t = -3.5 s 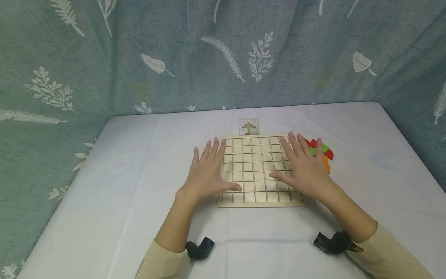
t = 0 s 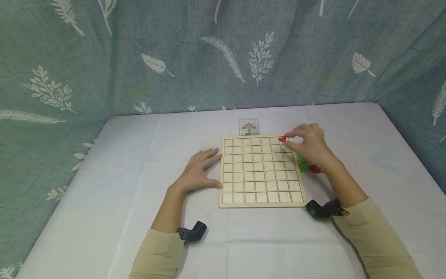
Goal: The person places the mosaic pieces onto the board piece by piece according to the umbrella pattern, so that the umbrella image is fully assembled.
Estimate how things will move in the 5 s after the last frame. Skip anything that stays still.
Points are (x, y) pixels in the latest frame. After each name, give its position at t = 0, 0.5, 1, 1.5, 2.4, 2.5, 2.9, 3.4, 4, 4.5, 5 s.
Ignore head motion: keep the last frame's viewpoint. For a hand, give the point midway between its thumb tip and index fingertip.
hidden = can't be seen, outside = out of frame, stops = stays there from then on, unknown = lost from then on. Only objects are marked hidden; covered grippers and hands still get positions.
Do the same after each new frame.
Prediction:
red triangle mosaic piece: (282, 139) (269, 143) (258, 150) (257, 157) (256, 150) stops
right hand: (276, 140) (264, 144) (251, 150) (248, 153) (246, 151) (246, 150) (246, 149) (248, 148) (248, 149) (255, 147) (264, 144)

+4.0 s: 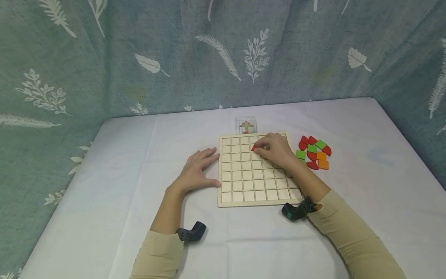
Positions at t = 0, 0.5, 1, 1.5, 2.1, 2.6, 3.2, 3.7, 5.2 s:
red quarter-circle mosaic piece: (305, 139) (305, 139) hidden hidden hidden (305, 139) (303, 138) (298, 138) (274, 154)
right hand: (246, 147) (252, 145) (262, 142) (274, 139) (290, 135) (297, 139) (293, 137) (288, 138) (264, 156)

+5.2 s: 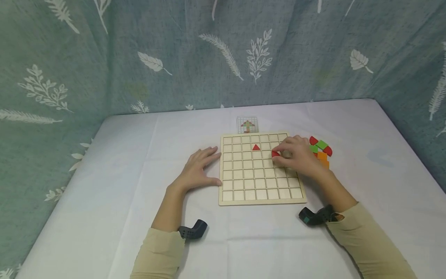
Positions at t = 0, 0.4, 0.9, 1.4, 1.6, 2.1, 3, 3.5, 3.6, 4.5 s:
red quarter-circle mosaic piece: (275, 154) (270, 155) stops
right hand: (265, 156) (260, 156) (255, 155) (255, 155) (254, 154) (261, 149) (289, 137) (304, 136) (306, 137) (301, 140)

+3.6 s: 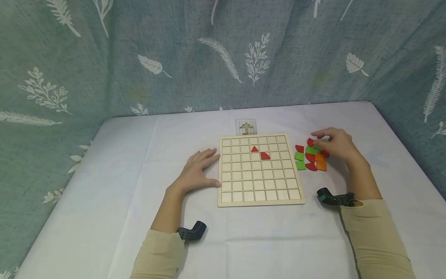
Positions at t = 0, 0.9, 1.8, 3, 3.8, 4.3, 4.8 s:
red quarter-circle mosaic piece: (311, 143) (307, 141) (304, 139) (284, 136) (262, 144) (251, 150) (246, 157)
right hand: (304, 139) (299, 142) (298, 140) (278, 138) (257, 145) (245, 151) (240, 157)

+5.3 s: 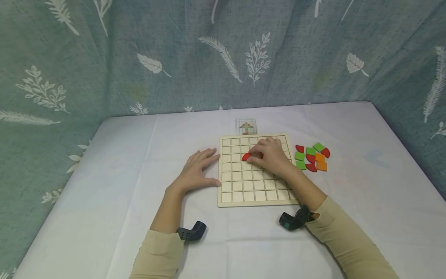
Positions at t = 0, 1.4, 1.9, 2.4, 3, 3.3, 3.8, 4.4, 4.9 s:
right hand: (239, 157) (253, 156) (264, 154) (281, 147) (304, 146) (313, 146) (316, 149) (318, 149) (315, 146)

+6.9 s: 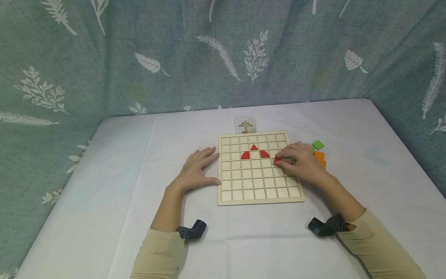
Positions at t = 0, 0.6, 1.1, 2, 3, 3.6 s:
right hand: (268, 160) (268, 161) (266, 162) (278, 152) (291, 146) (291, 145)

